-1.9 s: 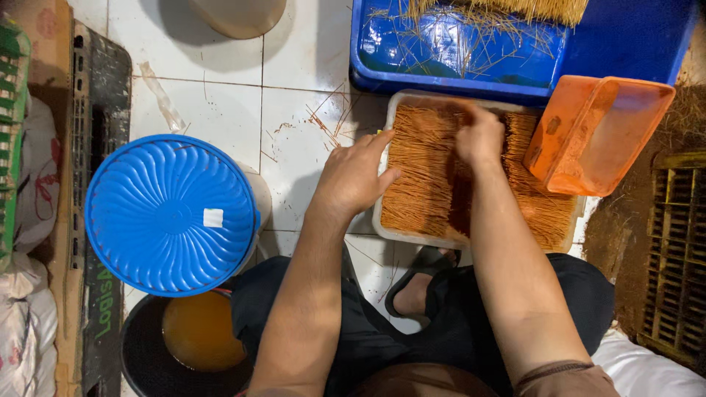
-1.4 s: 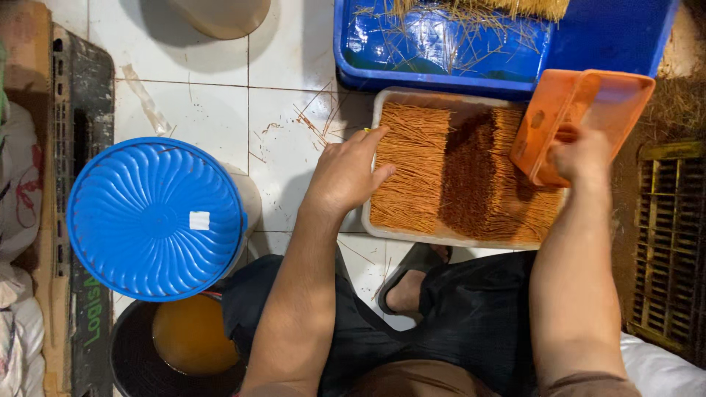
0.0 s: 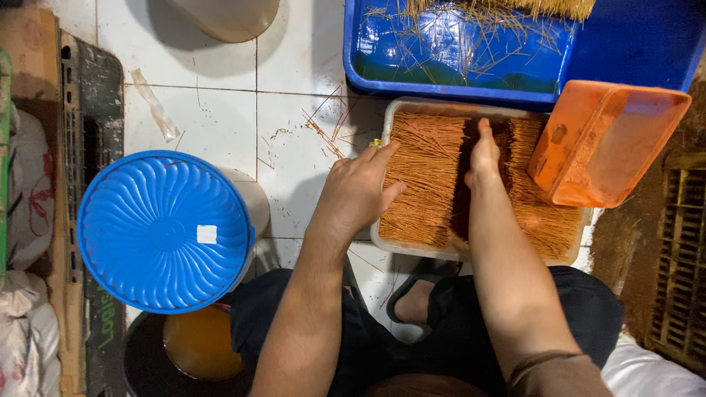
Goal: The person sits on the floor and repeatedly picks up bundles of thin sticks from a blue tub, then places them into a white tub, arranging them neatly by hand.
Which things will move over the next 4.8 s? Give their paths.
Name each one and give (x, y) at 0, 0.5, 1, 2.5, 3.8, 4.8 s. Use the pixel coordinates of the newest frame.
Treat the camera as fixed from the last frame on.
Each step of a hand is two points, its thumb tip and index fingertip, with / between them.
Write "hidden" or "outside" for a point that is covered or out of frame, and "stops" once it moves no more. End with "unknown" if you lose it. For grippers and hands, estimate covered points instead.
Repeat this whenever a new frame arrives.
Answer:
bundle of thin yellow sticks: hidden hidden hidden (512, 14) (421, 37) (431, 38)
left hand: (405, 189)/(392, 143) (406, 191)/(393, 144) (402, 196)/(395, 149) (408, 211)/(397, 172) (396, 63)/(368, 57) (413, 41)/(391, 60)
right hand: (484, 121)/(482, 134) (494, 103)/(486, 110) (467, 164)/(457, 160) (519, 171)/(499, 150) (428, 59)/(465, 63) (421, 48)/(450, 69)

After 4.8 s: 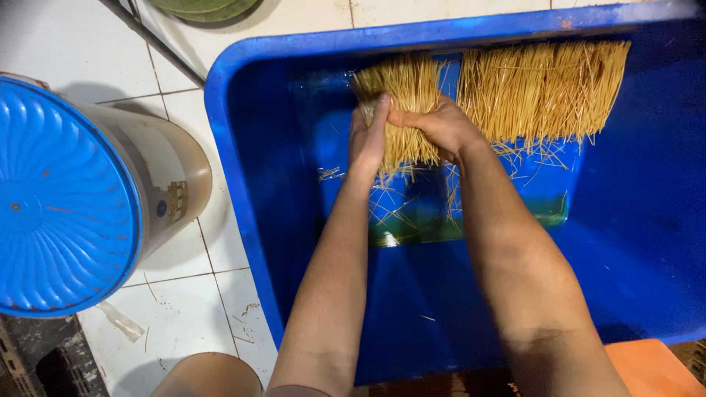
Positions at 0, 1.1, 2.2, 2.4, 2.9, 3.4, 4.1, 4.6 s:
bundle of thin yellow sticks: (402, 114) (404, 97) (455, 355) (435, 348) (412, 305) (424, 305) (422, 303) (425, 320)
left hand: (380, 97)/(361, 103) (402, 80)/(359, 73) (441, 361)/(399, 311) (423, 346)/(416, 314) (420, 302)/(418, 283) (420, 343)/(426, 302) (394, 351)/(412, 308) (386, 346)/(377, 327)
right hand: (392, 117)/(441, 97) (406, 98)/(457, 74) (453, 338)/(432, 292) (440, 344)/(419, 304) (420, 314)/(409, 276) (437, 342)/(434, 329) (434, 352)/(430, 338) (428, 339)/(428, 320)

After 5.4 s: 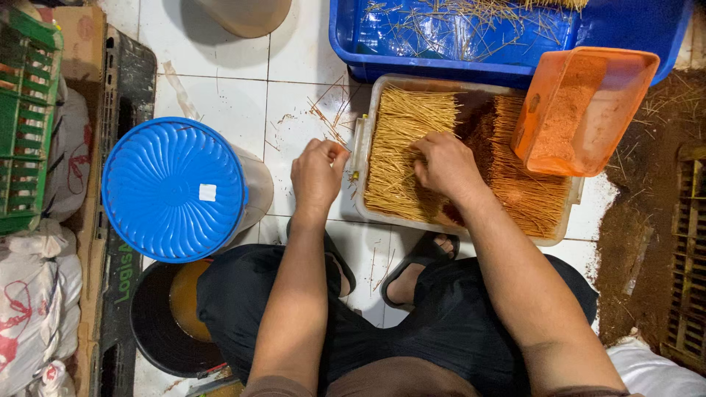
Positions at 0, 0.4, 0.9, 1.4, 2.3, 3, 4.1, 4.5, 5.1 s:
left hand: (347, 154)/(343, 156) (380, 150)/(377, 150) (385, 145)/(378, 134) (371, 165)/(368, 149) (367, 180)/(356, 160) (390, 187)/(375, 165) (388, 149)/(375, 131) (385, 147)/(374, 130) (375, 147)/(368, 133)
right hand: (421, 165)/(419, 148) (420, 151)/(415, 141) (458, 151)/(473, 132) (468, 143)/(458, 160) (410, 187)/(409, 162) (414, 144)/(414, 132) (438, 108)/(433, 104) (427, 113)/(422, 108) (403, 140)/(419, 112)

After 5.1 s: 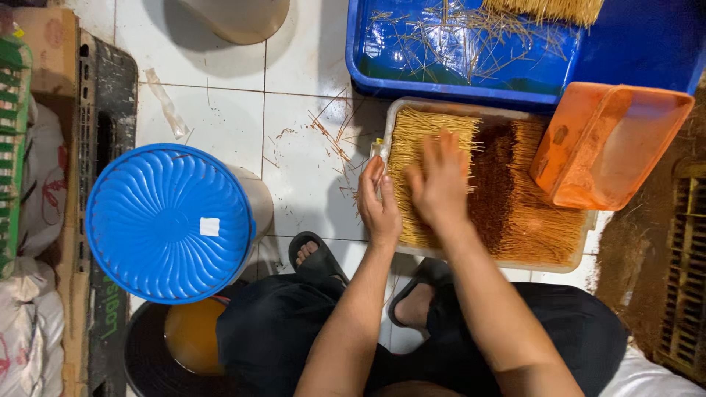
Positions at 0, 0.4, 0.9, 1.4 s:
left hand: (384, 177)/(375, 159) (370, 180)/(360, 163) (367, 180)/(353, 163) (368, 181)/(355, 165)
right hand: (412, 165)/(428, 137) (400, 172)/(423, 138) (418, 196)/(418, 183) (499, 155)/(487, 158)

